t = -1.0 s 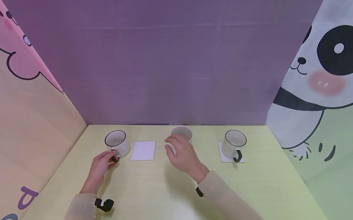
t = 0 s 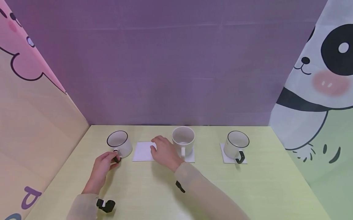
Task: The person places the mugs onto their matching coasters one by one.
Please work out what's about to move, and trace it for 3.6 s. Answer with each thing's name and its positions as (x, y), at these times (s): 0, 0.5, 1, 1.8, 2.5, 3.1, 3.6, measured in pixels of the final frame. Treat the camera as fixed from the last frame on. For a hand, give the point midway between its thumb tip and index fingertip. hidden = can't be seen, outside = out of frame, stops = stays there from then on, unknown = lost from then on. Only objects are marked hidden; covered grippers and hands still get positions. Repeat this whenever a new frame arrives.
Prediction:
white mug with black rim and handle: (120, 145) (120, 145) (120, 145) (120, 144) (117, 138) (125, 139) (134, 141)
left hand: (115, 152) (115, 152) (114, 152) (115, 151) (114, 147) (121, 149) (129, 150)
right hand: (148, 142) (149, 146) (150, 151) (150, 154) (149, 151) stops

